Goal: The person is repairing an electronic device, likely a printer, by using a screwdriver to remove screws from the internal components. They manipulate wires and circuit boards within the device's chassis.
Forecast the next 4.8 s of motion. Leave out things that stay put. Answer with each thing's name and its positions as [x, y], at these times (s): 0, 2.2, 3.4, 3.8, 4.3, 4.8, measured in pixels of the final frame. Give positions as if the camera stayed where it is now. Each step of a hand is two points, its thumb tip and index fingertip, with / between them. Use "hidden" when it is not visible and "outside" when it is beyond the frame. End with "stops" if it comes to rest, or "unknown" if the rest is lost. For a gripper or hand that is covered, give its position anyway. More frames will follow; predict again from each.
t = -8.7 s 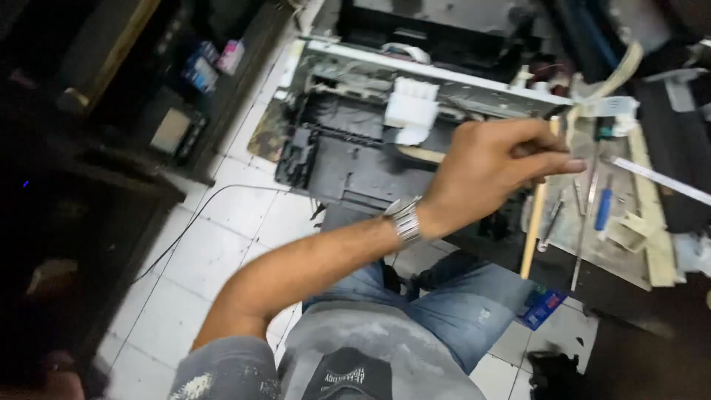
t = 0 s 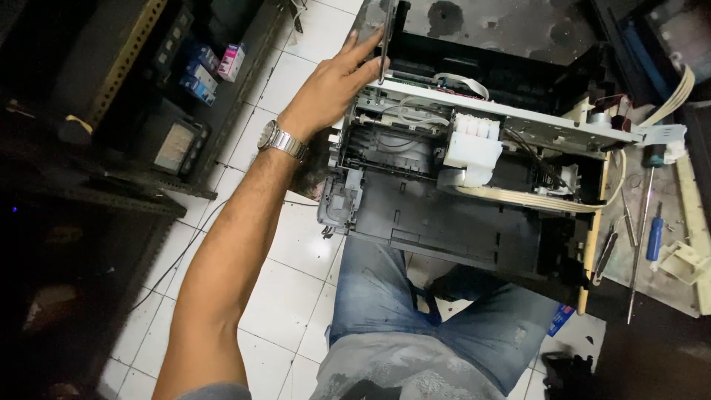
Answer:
left hand: [365, 74]/[388, 36] [419, 75]/[412, 11] [542, 260]/[519, 194] [394, 266]/[391, 237] [440, 96]/[441, 43] [423, 8]/outside

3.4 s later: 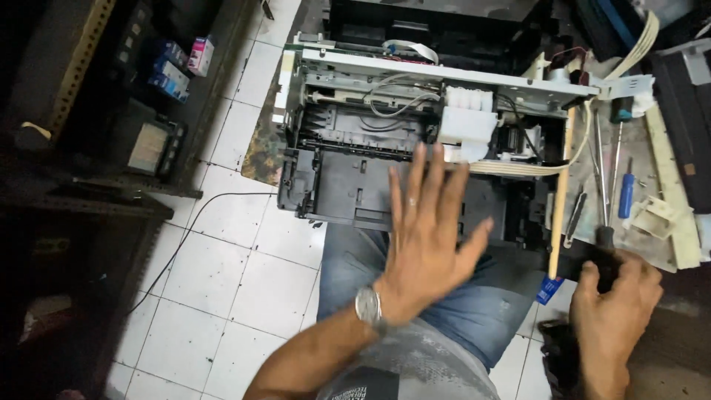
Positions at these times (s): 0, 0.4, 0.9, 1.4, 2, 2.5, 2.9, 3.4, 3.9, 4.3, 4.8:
open printer chassis: [428, 128] [428, 128] [428, 128] [428, 128] [421, 124] [414, 135] [417, 129] [420, 132] [446, 167] [451, 155] [453, 159]
long black-handled screwdriver: [604, 211] [594, 196] stops
left hand: [493, 225]/[459, 158] [333, 242]/[326, 213] [360, 60]/[359, 3] outside outside [456, 40]/[440, 27] [453, 40]/[424, 44] [386, 37]/[350, 49] [356, 135]/[354, 142] [370, 165]/[347, 131] [386, 160]/[388, 144]
right hand: [591, 267]/[610, 255] [590, 251]/[618, 236] [563, 221]/[582, 208] [544, 212]/[576, 181] [524, 216]/[565, 188] [512, 268]/[563, 247] [541, 236]/[556, 217] [609, 130]/[604, 120] [577, 44]/[563, 35] [551, 17]/[541, 14] [573, 52]/[574, 48]

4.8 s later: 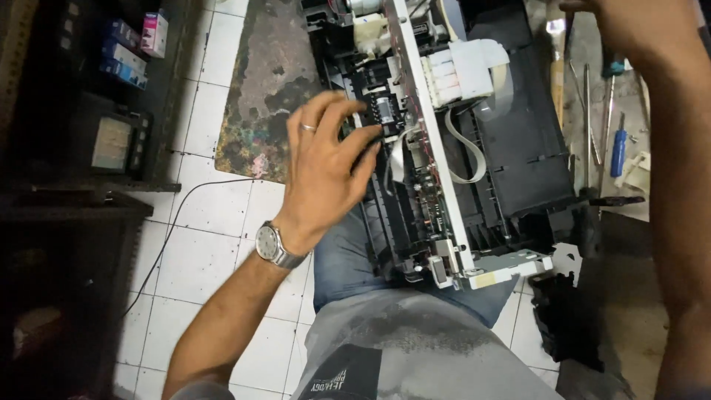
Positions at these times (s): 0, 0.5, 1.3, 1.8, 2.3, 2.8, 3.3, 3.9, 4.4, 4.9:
left hand: [374, 144]/[375, 127] [397, 170]/[403, 161] [397, 164]/[402, 97] [396, 164]/[408, 103] [397, 160]/[406, 102] [399, 160]/[406, 98] [400, 159]/[406, 102] [263, 88]/[247, 73] [296, 17]/[302, 42] [296, 10]/[287, 44]
right hand: [566, 3]/outside [537, 72]/[551, 26] [473, 192]/[468, 156] [502, 206]/[501, 171] [510, 201]/[510, 169] [511, 202]/[509, 171] [522, 205]/[522, 173] [650, 253]/[635, 269] [559, 270]/[590, 241] [582, 277]/[593, 243]

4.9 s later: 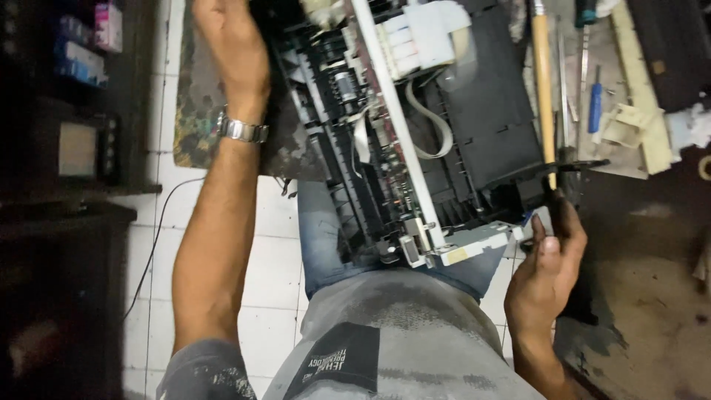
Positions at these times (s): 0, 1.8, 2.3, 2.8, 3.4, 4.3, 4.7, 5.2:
open printer chassis: [405, 111] [406, 89] [406, 89] [410, 93] [414, 110] [412, 59] [389, 40] [382, 41]
left hand: outside/[226, 21] [251, 14]/outside [343, 63]/[368, 39] [367, 52]/[384, 45] [374, 79]/[377, 40] [352, 40]/[324, 12] [352, 34]/[319, 11] [255, 141]/[263, 161]

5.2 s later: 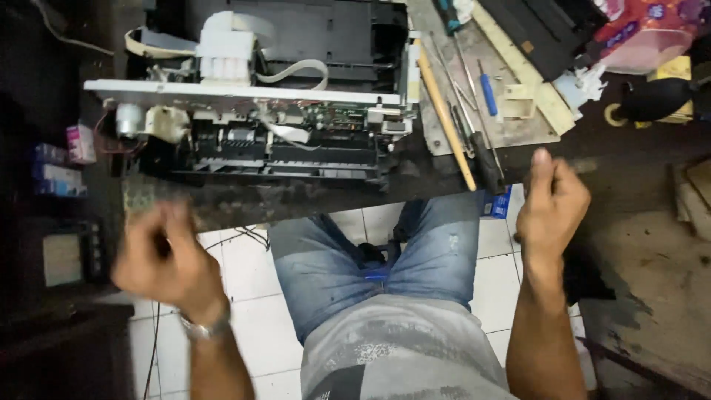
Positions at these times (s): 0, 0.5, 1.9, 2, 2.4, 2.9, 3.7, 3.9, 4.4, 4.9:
long black-handled screwdriver: [469, 122] [473, 126] [416, 237] [415, 235] [410, 230] [399, 230] [403, 236] stops
left hand: [171, 199]/[184, 215] [344, 247]/[340, 236] [368, 144]/[355, 129] [387, 141]/[374, 115] [402, 135]/[401, 101] [399, 137]/[397, 104] [398, 143]/[396, 104] stops
right hand: [540, 149]/[542, 191] [477, 154]/[497, 150] [425, 282]/[416, 255] [424, 280]/[414, 254] [419, 271]/[408, 244] [397, 265]/[394, 262] [402, 271]/[393, 246] [398, 273]/[391, 247] [400, 271]/[392, 244] [404, 271]/[392, 246]

